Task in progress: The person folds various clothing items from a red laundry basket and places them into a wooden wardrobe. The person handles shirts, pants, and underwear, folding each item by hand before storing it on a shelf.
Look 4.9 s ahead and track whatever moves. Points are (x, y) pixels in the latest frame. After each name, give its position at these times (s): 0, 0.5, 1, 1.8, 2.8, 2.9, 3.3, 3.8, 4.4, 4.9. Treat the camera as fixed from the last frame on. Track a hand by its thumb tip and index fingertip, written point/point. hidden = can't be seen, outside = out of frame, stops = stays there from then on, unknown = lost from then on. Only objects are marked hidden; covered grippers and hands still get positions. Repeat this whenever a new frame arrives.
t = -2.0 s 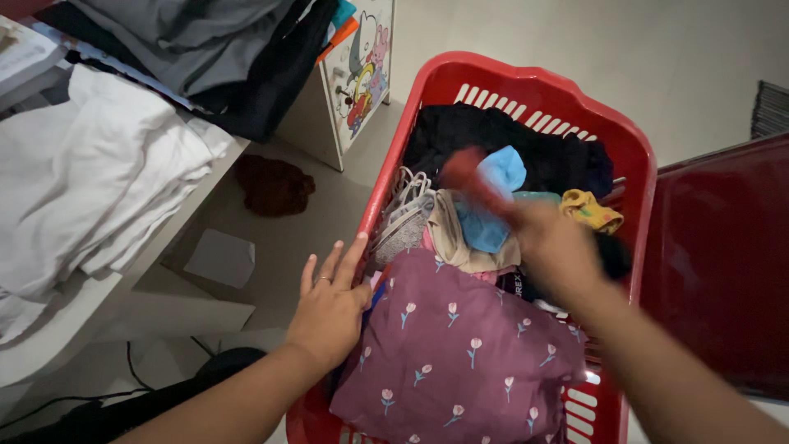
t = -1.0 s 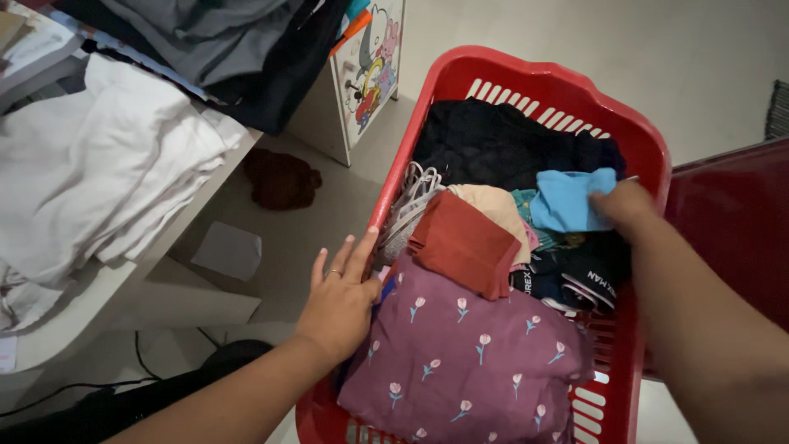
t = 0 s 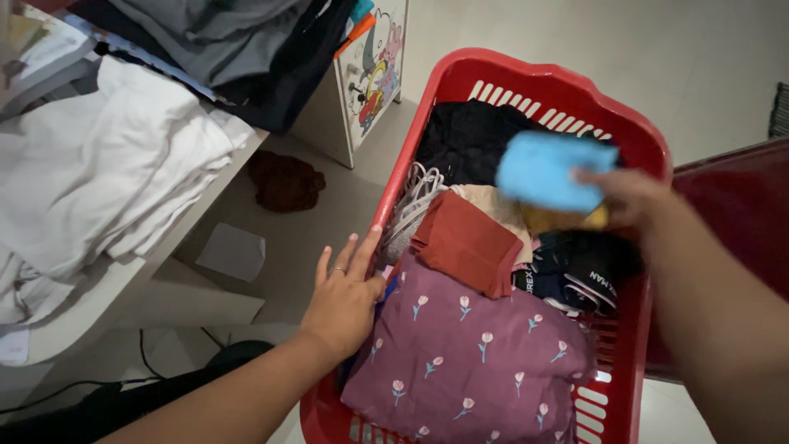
bundle of blue, yellow and teal clothes: (555, 179) (575, 164) (574, 108) (53, 136) (46, 120) (32, 119) (3, 102) outside outside outside
stack of folded white clothes: (123, 160) (123, 160) (123, 160) (123, 160) (209, 145) (203, 144) (173, 142) (124, 132) outside (110, 19)
left hand: (382, 288)/(377, 299) (372, 292)/(370, 301) (347, 295)/(347, 262) (150, 217)/(63, 140) (170, 206)/(86, 132) (161, 198)/(82, 131) (139, 175)/(46, 104) (184, 205)/(76, 172) (173, 209)/(125, 181) (258, 226)/(227, 175)
right hand: (577, 174)/(575, 175) (592, 156)/(589, 154) (584, 96)/(580, 87) (123, 97)/(140, 94) (161, 131)/(175, 98) (121, 120)/(156, 80) (80, 85)/(123, 49) outside outside (461, 148)/(483, 138)

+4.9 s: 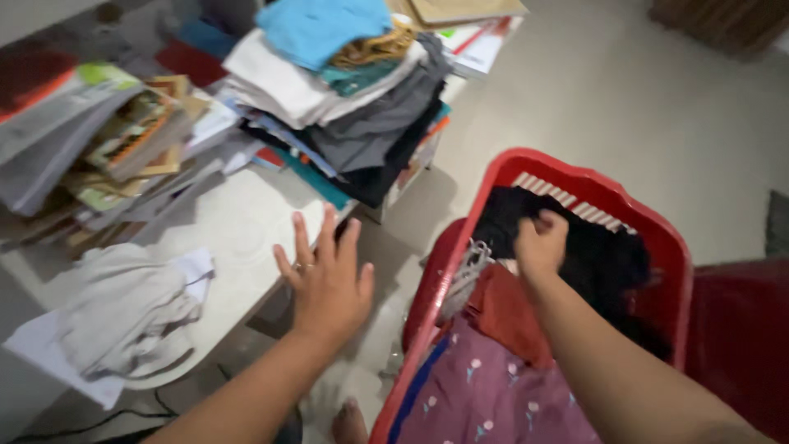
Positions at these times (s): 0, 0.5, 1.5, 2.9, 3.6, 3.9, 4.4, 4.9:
bunch of dark underwear: (603, 346) (603, 346) (585, 377) (604, 409) (610, 415) (594, 391) (574, 368) (574, 368)
left hand: (369, 271)/(352, 225) (545, 368)/(554, 347) (548, 360)/(537, 323) (550, 361)/(534, 323) (539, 350)/(527, 315) (542, 346)/(530, 310) outside/(497, 413) (452, 433)/(438, 371)
right hand: (525, 219)/(544, 213) (547, 321)/(547, 307) (591, 325)/(602, 311) (562, 341)/(563, 338) (583, 375)/(585, 358) (588, 349)/(592, 337) outside/(586, 402) (545, 442)/(556, 433)

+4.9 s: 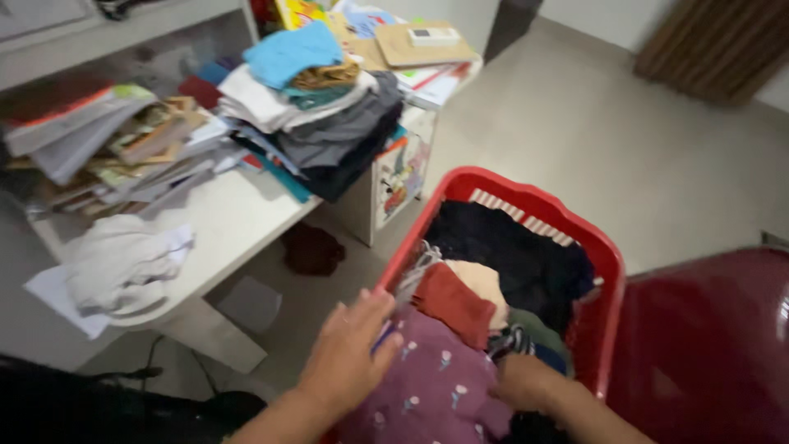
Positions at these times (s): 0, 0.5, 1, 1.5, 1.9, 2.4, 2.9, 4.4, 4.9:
white tank top: (121, 265) (105, 241) (36, 144) (132, 163) (237, 147) (337, 143) (416, 233) (490, 391) (333, 395)
left hand: (394, 343)/(387, 302) (146, 262)/(112, 251) outside (89, 21)/(114, 26) (220, 27)/(252, 12) (259, 48)/(270, 35) (425, 214)/(427, 204) (427, 226)/(456, 226) (182, 314)/(185, 318)
right hand: (492, 393)/(506, 390) (346, 318)/(348, 299) (310, 277)/(306, 263) (255, 113)/(251, 82) (363, 36)/(344, 30) (468, 63)/(443, 84) (463, 58)/(437, 72) (370, 306)/(348, 298) (615, 222)/(620, 191)

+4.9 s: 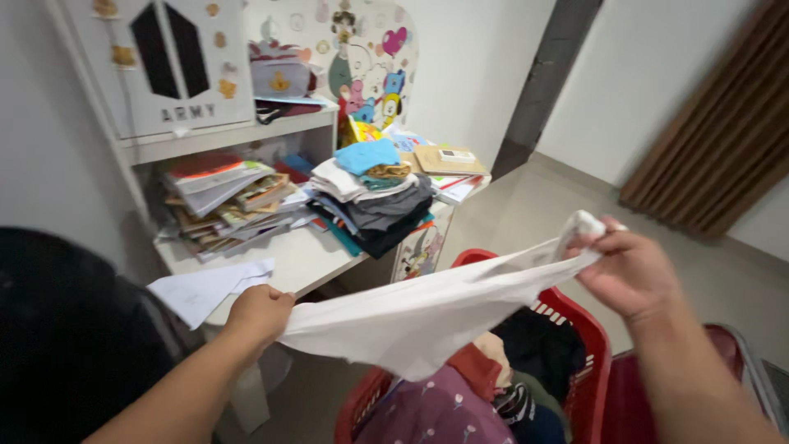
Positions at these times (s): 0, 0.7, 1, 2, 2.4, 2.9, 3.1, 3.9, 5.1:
white tank top: (425, 314) (310, 428) (326, 411) (522, 298) (488, 379) (481, 390) (482, 382) (473, 371) (423, 334)
left hand: (294, 296)/(291, 304) (342, 264)/(344, 251) (352, 305)/(340, 276) (406, 252)/(399, 238) (373, 361)/(374, 351) (441, 352)/(437, 325) (442, 406)/(458, 373) (464, 390)/(456, 381) (393, 309)/(404, 313)
right hand: (596, 244)/(598, 225) (334, 316)/(350, 289) (358, 281)/(362, 275) (724, 278)/(708, 265) (645, 429)/outside (557, 385)/(564, 376) (505, 429)/(513, 385) (492, 381)/(475, 380) (450, 311)/(423, 321)

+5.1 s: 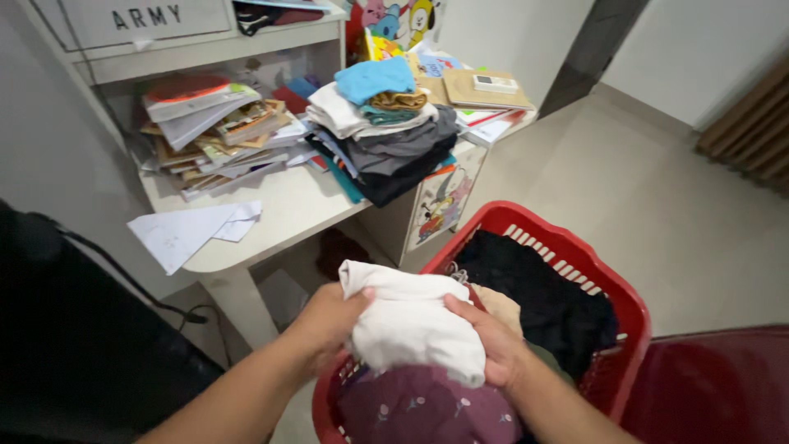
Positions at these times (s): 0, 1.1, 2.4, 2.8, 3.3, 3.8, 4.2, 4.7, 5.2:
white tank top: (413, 321) (288, 390) hidden outside outside outside outside hidden hidden
left hand: (378, 291)/(392, 294) (222, 414)/(247, 402) unknown
right hand: (448, 295)/(416, 302) (331, 311)/(294, 348) unknown

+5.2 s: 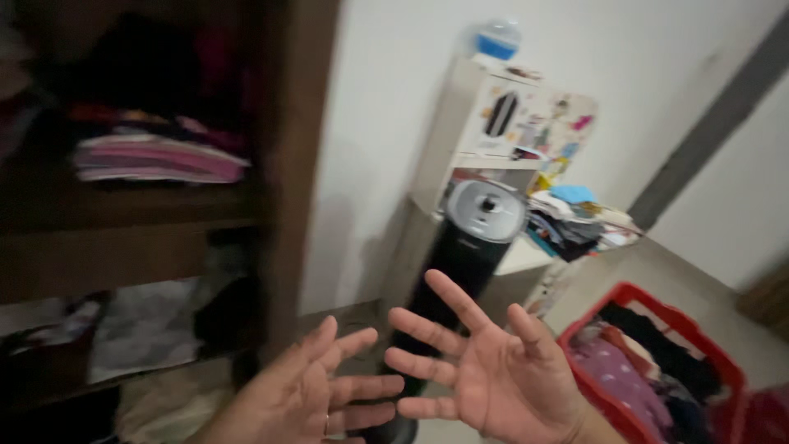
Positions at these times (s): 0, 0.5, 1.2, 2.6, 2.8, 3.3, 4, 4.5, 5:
left hand: (323, 317)/(366, 348) (574, 318)/(595, 361) (768, 368)/(761, 385) outside outside outside (747, 182)/(738, 193) (693, 154)/(685, 163) (640, 133)/(630, 140)
right hand: (515, 302)/(427, 275) outside/(682, 322) outside outside outside outside (768, 188)/(757, 190) (695, 158)/(688, 162) (628, 141)/(620, 146)

